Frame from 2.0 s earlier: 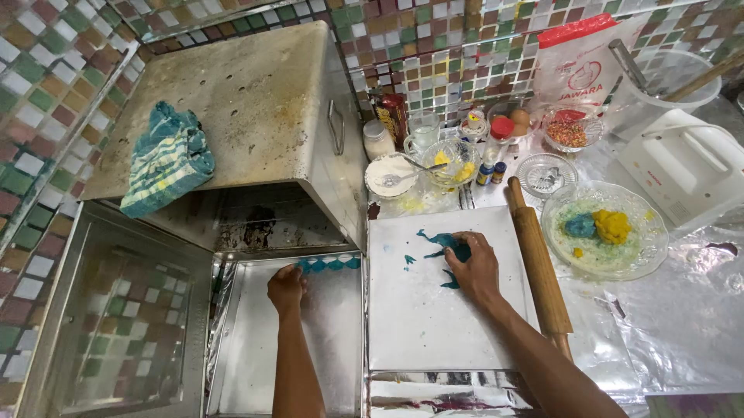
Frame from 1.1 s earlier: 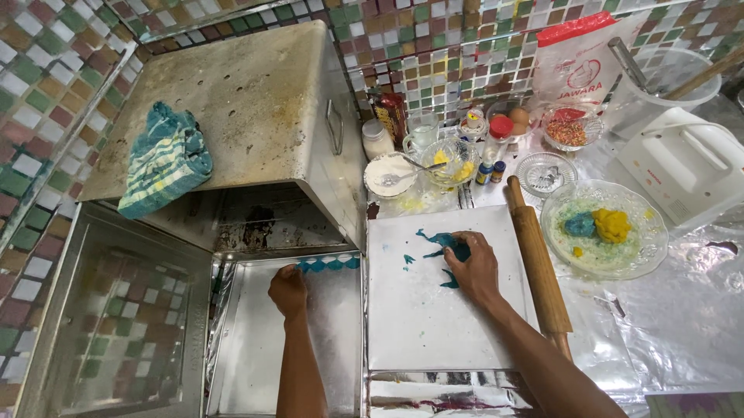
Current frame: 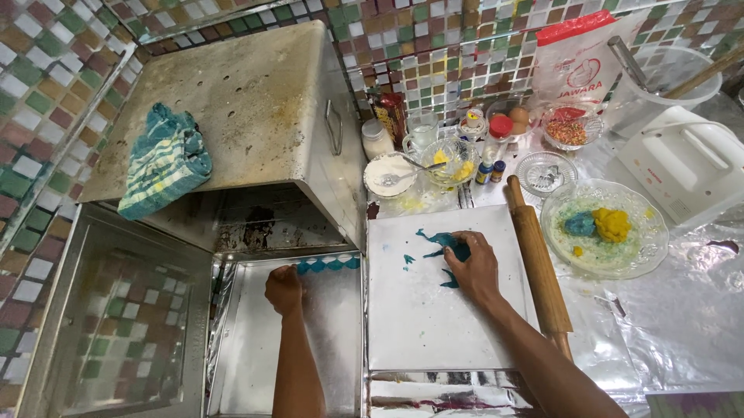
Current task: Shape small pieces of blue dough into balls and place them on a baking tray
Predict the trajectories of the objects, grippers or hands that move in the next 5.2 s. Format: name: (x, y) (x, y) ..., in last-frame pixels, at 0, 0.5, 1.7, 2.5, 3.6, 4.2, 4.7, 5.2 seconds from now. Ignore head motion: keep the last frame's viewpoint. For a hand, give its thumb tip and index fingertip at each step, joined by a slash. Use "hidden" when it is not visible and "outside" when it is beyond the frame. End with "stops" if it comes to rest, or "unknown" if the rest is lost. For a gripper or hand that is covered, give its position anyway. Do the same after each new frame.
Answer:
left hand: (294, 270)/(290, 269) (293, 267)/(287, 271) (301, 274)/(288, 268) (293, 278)/(287, 270) (325, 261)/(328, 263) (416, 264)/(395, 245) (426, 266)/(417, 251) (408, 269)/(413, 264)

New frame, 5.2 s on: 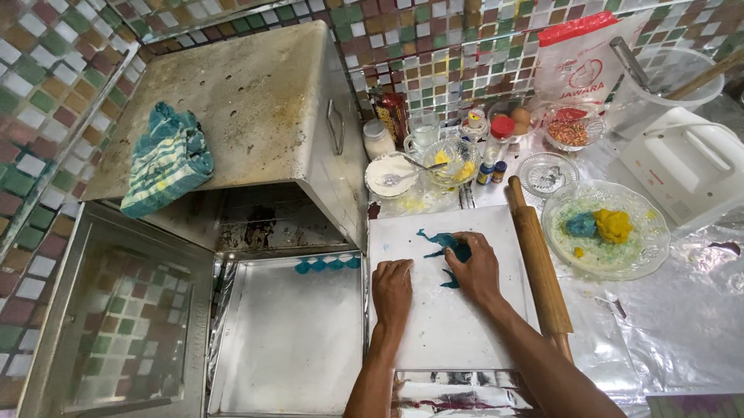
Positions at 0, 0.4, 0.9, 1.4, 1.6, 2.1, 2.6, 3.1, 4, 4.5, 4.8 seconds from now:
left hand: (408, 268)/(414, 264) (407, 274)/(416, 269) (417, 262)/(420, 252) (428, 256)/(432, 248) (425, 255)/(428, 246) (417, 255)/(422, 244) (432, 263)/(429, 248) (423, 252)/(424, 248) (421, 256)/(420, 244) (420, 253)/(424, 244) (422, 248)/(427, 240)

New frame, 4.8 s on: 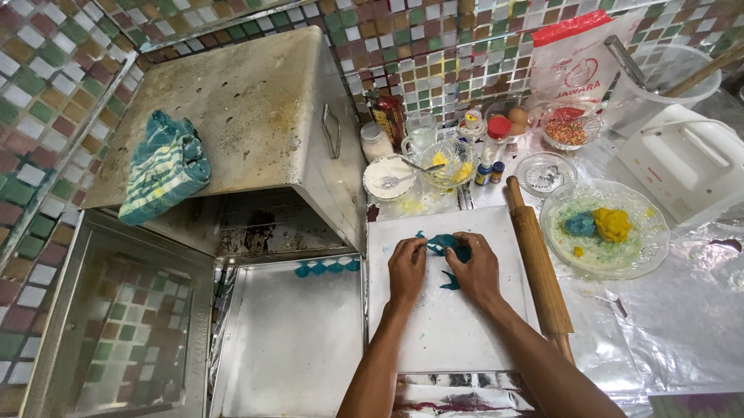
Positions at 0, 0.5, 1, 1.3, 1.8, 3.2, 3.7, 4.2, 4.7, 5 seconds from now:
left hand: (421, 248)/(426, 240) (434, 246)/(438, 236) stops

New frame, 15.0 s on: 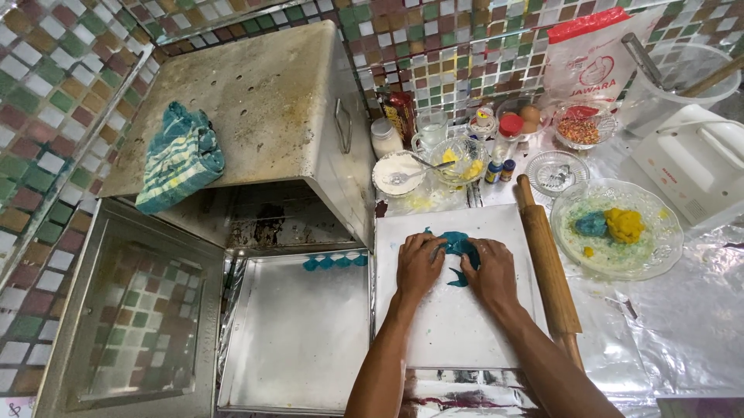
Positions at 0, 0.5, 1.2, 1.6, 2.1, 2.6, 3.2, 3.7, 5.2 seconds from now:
left hand: (441, 250)/(445, 243) (440, 249)/(445, 243) (441, 250)/(444, 243) (440, 250)/(445, 243) (439, 249)/(445, 243) (440, 249)/(444, 243) (440, 250)/(445, 244) (440, 250)/(445, 244) (453, 262)/(460, 246)

